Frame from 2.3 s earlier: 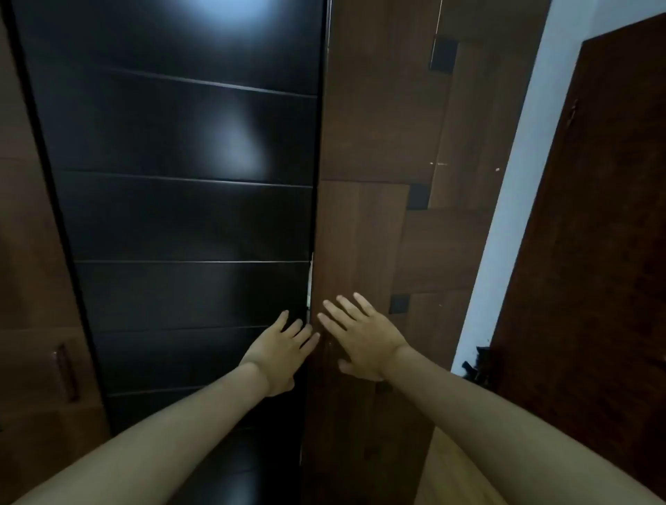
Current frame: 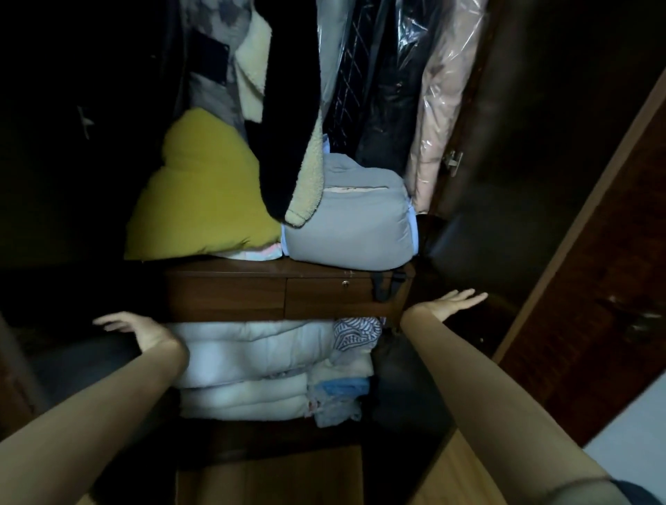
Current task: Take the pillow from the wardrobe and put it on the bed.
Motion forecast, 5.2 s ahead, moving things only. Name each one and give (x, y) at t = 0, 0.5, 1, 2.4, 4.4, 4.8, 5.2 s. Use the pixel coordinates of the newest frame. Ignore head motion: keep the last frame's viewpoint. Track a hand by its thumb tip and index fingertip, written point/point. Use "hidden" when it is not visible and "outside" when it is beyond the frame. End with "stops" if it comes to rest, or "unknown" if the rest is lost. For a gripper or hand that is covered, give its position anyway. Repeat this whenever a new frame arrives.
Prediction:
beige woven pillow with blue trim and gray back: (352, 217) (352, 217) (362, 209) (348, 209) (343, 290) (337, 293) (336, 296)

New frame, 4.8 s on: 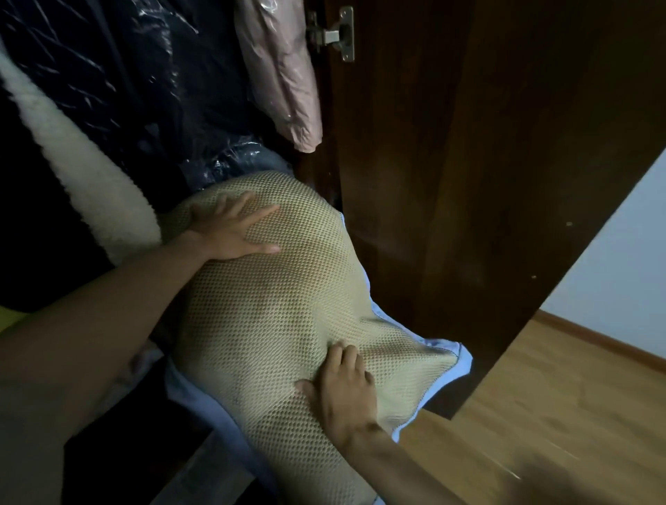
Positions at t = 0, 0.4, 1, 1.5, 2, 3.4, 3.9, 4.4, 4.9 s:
beige woven pillow with blue trim and gray back: (286, 328) (287, 333) (380, 383) outside hidden hidden hidden hidden hidden
left hand: (277, 246)/(275, 202) (278, 251)/(233, 219) (380, 254)/(344, 255) outside unknown
right hand: (298, 377)/(336, 343) (337, 348)/(338, 339) (460, 405)/(499, 402) unknown

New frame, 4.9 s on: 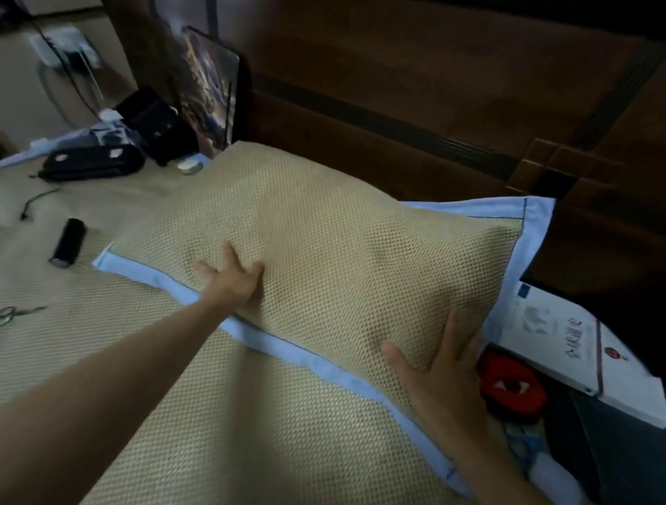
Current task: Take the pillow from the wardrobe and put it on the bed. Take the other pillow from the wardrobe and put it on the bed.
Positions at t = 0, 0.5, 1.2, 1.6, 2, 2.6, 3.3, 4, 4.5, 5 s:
beige woven pillow with blue trim and gray back: (323, 266) (309, 244) (320, 250) (323, 251) (304, 258) stops
left hand: (263, 259)/(224, 242) (258, 236)/(251, 206) (333, 284)/(319, 251) (390, 342)/(384, 292) unknown
right hand: (387, 344)/(459, 311) (352, 300)/(412, 267) (420, 228)/(453, 204) (441, 241)/(457, 209) (548, 402)/(472, 279) unknown

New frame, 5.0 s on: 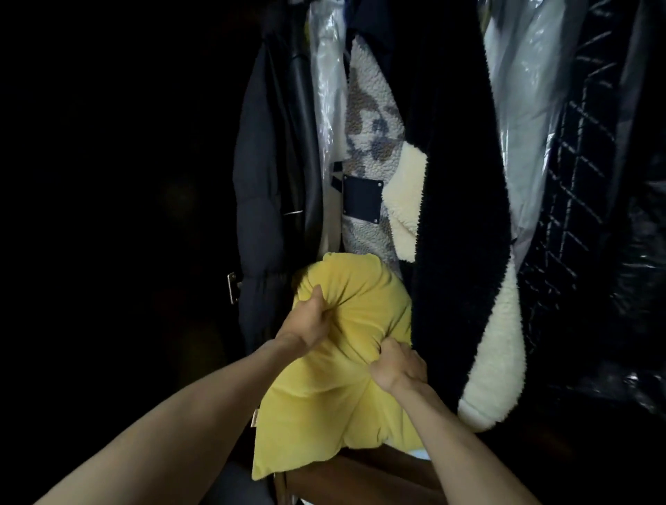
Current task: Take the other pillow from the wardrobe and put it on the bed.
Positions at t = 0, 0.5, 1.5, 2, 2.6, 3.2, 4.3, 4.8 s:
yellow square pillow: (338, 370) (260, 471) outside outside hidden hidden hidden hidden
left hand: (326, 312)/(315, 286) (216, 375)/(228, 328) unknown
right hand: (382, 361)/(378, 361) (264, 504)/(308, 487) unknown

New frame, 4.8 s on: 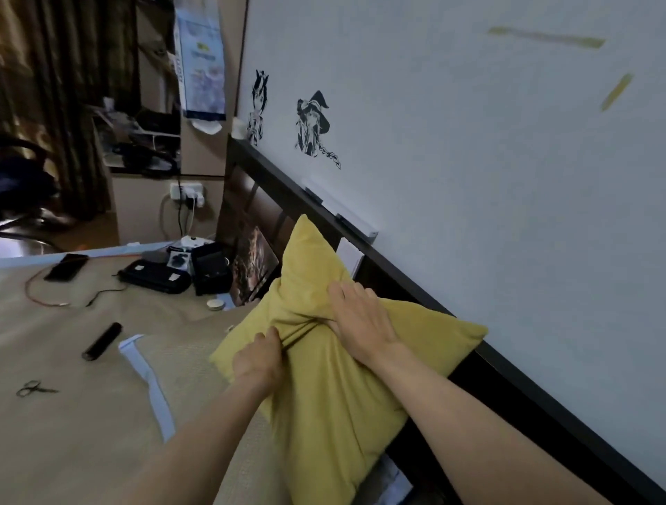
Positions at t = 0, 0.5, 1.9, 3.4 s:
yellow square pillow: (328, 359) (340, 360) (345, 346) (363, 347)
left hand: (273, 357)/(274, 339) (303, 355)/(301, 351) (330, 359)/(326, 352) (359, 355)/(357, 322)
right hand: (321, 313)/(331, 298) (338, 319)/(342, 312) (359, 330)/(379, 297) (438, 377)/(435, 348)

